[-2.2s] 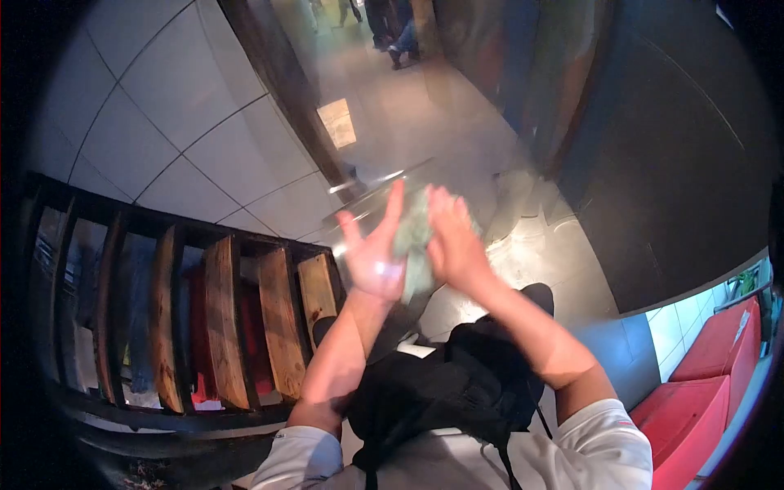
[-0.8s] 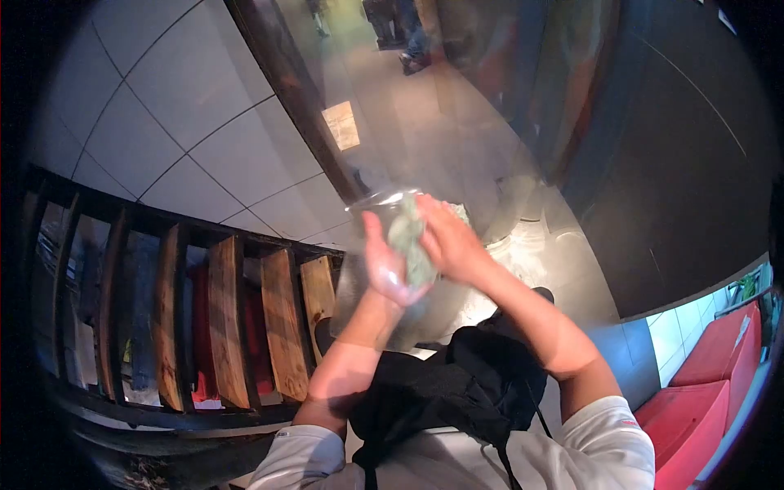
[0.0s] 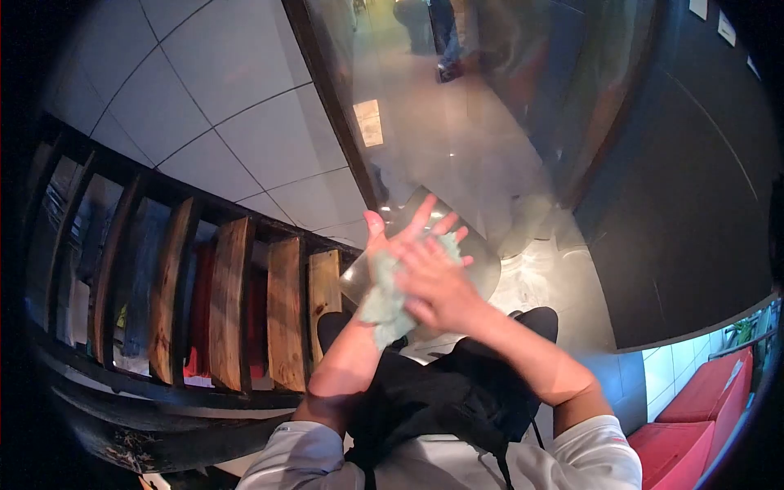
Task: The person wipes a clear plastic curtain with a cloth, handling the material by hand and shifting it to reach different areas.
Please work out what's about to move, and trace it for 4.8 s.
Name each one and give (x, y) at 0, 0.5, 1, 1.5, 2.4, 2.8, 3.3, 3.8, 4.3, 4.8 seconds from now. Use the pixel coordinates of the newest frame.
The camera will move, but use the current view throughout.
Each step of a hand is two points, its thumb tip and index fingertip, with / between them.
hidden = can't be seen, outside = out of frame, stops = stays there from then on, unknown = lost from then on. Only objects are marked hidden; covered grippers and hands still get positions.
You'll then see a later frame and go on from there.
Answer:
light green cloth: (387, 296) (420, 283) (415, 268) (443, 225) (387, 290) (378, 262) (380, 292) (477, 266) (491, 290) (454, 303)
clear plastic curtain strip: (410, 211) (416, 213) (422, 216) (406, 224) (412, 218) (408, 214) (408, 214) (433, 229) (456, 225) (477, 178)
clear plastic curtain strip: hidden hidden hidden hidden hidden hidden hidden (397, 145) (397, 145) (421, 173)
left hand: (364, 213)/(434, 193) (372, 218)/(435, 205) (368, 217)/(438, 201) (346, 187)/(425, 178) (363, 202)/(423, 196) (377, 225)/(430, 200) (350, 219)/(413, 188) (371, 248)/(438, 225) (378, 288)/(383, 296) (453, 239)/(413, 228)
right hand: (406, 301)/(392, 271) (429, 279)/(419, 252) (440, 277)/(426, 250) (456, 234)/(453, 204) (411, 292)/(401, 261) (395, 273)/(388, 235) (398, 302)/(381, 274) (507, 243)/(477, 242) (475, 284)/(478, 291) (451, 318)/(457, 317)

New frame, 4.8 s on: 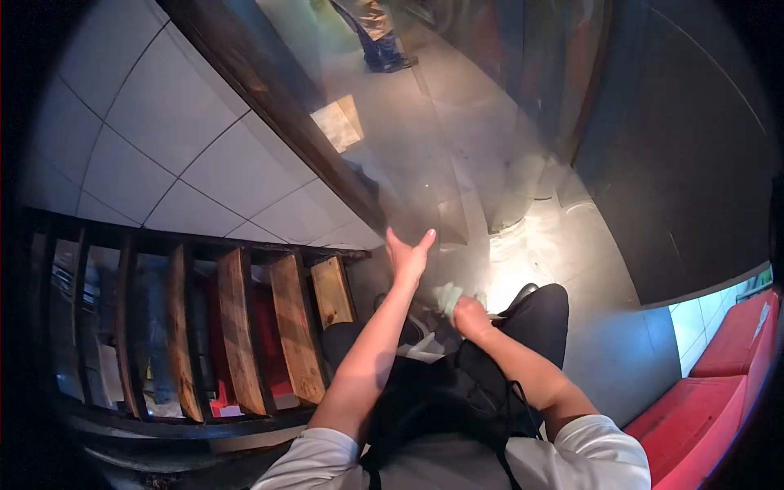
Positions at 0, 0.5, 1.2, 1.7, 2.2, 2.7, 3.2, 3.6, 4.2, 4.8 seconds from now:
light green cloth: (450, 299) (436, 332) (411, 280) (366, 276) (400, 292) (430, 232) (415, 269) (404, 261) (333, 263) (371, 274)
clear plastic curtain strip: (374, 178) (361, 187) (378, 207) (361, 201) (345, 205) (355, 210) (324, 218) (329, 226) (331, 195) (311, 212)
left hand: (431, 235)/(391, 229) (415, 260)/(381, 240) (372, 255)/(411, 229) (359, 253)/(418, 219) (341, 256)/(405, 217) (350, 261)/(410, 233) (334, 276)/(381, 230) (343, 262)/(411, 220) (316, 267)/(367, 218) (312, 273)/(361, 229)
right hand: (449, 315)/(455, 313) (436, 346)/(447, 336) (399, 308)/(402, 277) (391, 306)/(371, 273) (416, 311)/(394, 291) (432, 187)/(402, 182) (360, 282)/(336, 228) (371, 233)/(368, 169) (360, 329)/(337, 273) (394, 321)/(382, 267)

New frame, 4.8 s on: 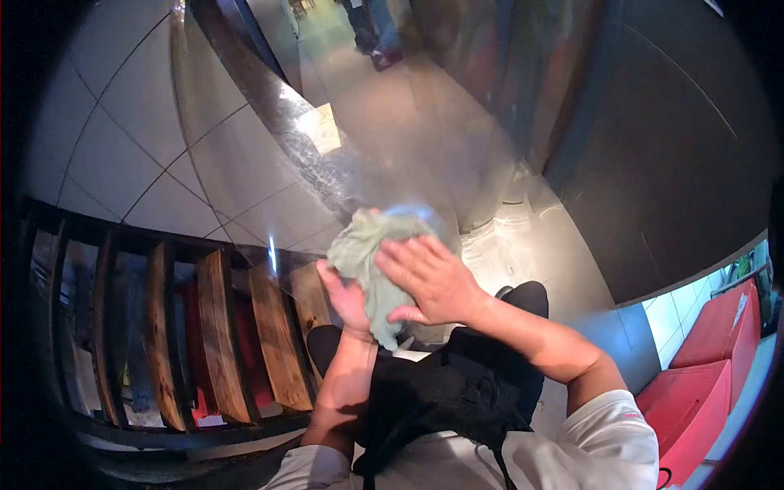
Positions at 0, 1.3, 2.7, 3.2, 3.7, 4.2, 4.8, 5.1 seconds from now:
light green cloth: (374, 260) (319, 200) (232, 6) (285, 67) (394, 229) (459, 195) outside (335, 98)
clear plastic curtain strip: (331, 190) (285, 108) (271, 118) (343, 94) (399, 86) (366, 91) (282, 83) (306, 103)
left hand: (314, 260)/(362, 219) (252, 226)/(310, 154) (221, 263)/(320, 166) (406, 309)/(294, 193) (282, 199)/(270, 175) (312, 226)/(323, 210) (299, 197)/(293, 201) (297, 172)/(288, 181)
right hand: (396, 306)/(386, 252) (307, 265)/(294, 189) outside (263, 26)/(258, 34) (378, 197)/(370, 202) (462, 174)/(441, 177) unknown

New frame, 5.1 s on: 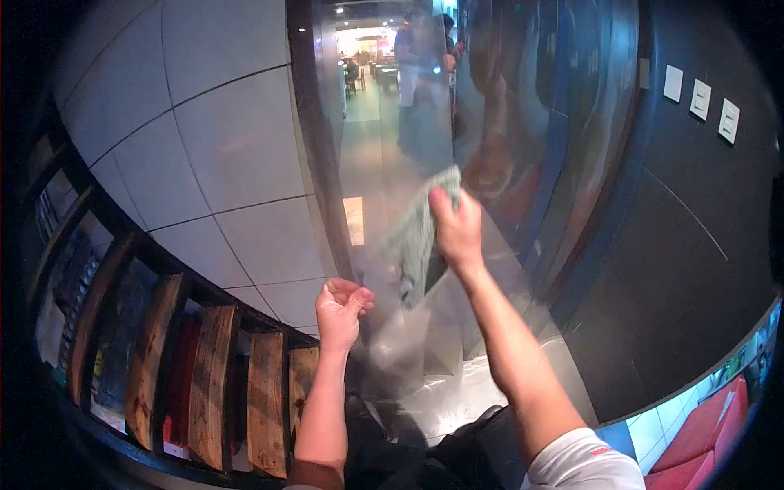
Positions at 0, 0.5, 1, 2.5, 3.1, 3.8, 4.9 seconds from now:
light green cloth: (419, 239) (436, 337) (441, 389) (461, 335) (455, 397) (456, 317) (457, 342)
clear plastic curtain strip: (392, 233) (408, 246) (405, 263) (422, 318) (429, 321) (426, 328) (422, 325)
left hand: (367, 287)/(353, 289) (378, 280)/(366, 281) (387, 308)/(377, 297) (368, 327)/(388, 313) (380, 296)/(393, 276) (409, 334)/(459, 331) (409, 332)/(446, 322)
right hand: (433, 189)/(430, 194) (447, 315)/(445, 323) (440, 375)/(445, 373) (495, 320)/(477, 314) (457, 391)/(453, 381) (453, 346)/(447, 329) (438, 367)/(442, 343)

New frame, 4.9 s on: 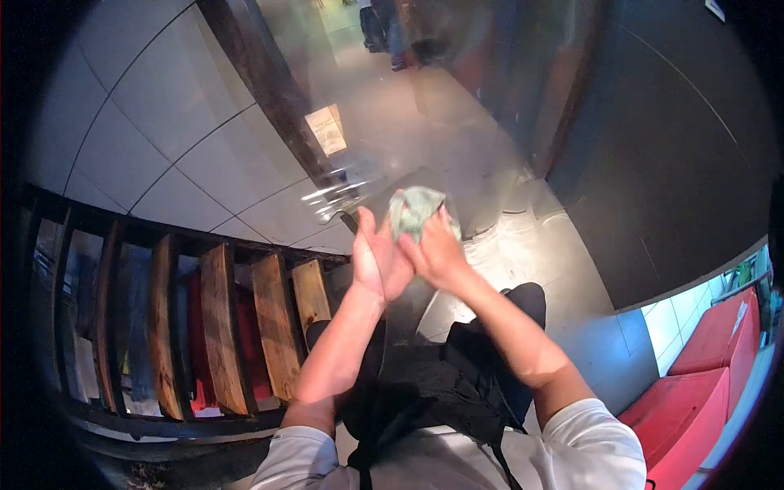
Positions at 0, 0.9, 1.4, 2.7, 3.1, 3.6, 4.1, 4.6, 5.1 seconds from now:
light green cloth: (419, 211) (368, 246) (414, 172) (435, 193) (418, 232) (425, 266) (493, 299) (398, 318) (453, 269)
clear plastic curtain strip: (374, 196) (388, 198) (380, 227) (386, 235) (381, 232) (367, 251) (307, 232) (335, 235) (412, 239)
left hand: (355, 205)/(404, 190) (326, 222)/(384, 183) (332, 218)/(383, 184) (352, 199)/(407, 176) (336, 194)/(367, 157) (301, 192)/(332, 150) (253, 187)/(265, 139) (262, 179)/(262, 143) (368, 244)/(384, 225)
right hand: (401, 242)/(403, 215) (371, 293)/(371, 250) (416, 188)/(417, 179) (420, 196)/(423, 201) (407, 234)/(414, 242) (413, 266)/(420, 285) (513, 273)/(491, 287) (438, 279)/(390, 289) (475, 235)/(456, 239)

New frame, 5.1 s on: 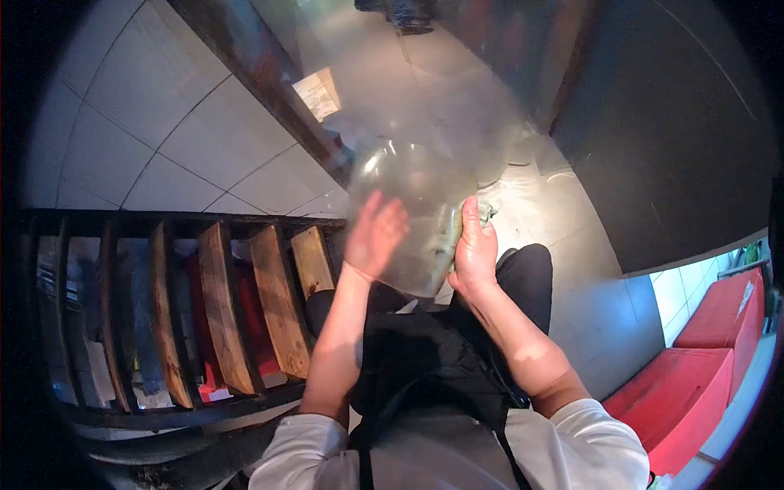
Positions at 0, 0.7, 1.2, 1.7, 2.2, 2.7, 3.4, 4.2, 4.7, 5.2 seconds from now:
light green cloth: (451, 235) (474, 221) (518, 192) (396, 219) (404, 213) (466, 232) (484, 236) (479, 244) stops
clear plastic curtain strip: (404, 202) (410, 182) (365, 162) (378, 165) (378, 180) (358, 177) (372, 179) (322, 119) stops
left hand: (357, 210)/(376, 189) (393, 210)/(396, 177) (313, 195)/(321, 163) (340, 203)/(377, 176) (366, 200)/(383, 184) (368, 218)/(372, 203) (363, 254)/(364, 257) (357, 236)/(368, 252) (504, 469)/(457, 478) (499, 438)/(509, 405)
right hand: (474, 197)/(453, 201) (503, 187)/(488, 190) (555, 193)/(538, 167) (406, 252)/(398, 224) (421, 228)/(414, 224) (475, 242)/(473, 238) (481, 238)/(482, 232) stops

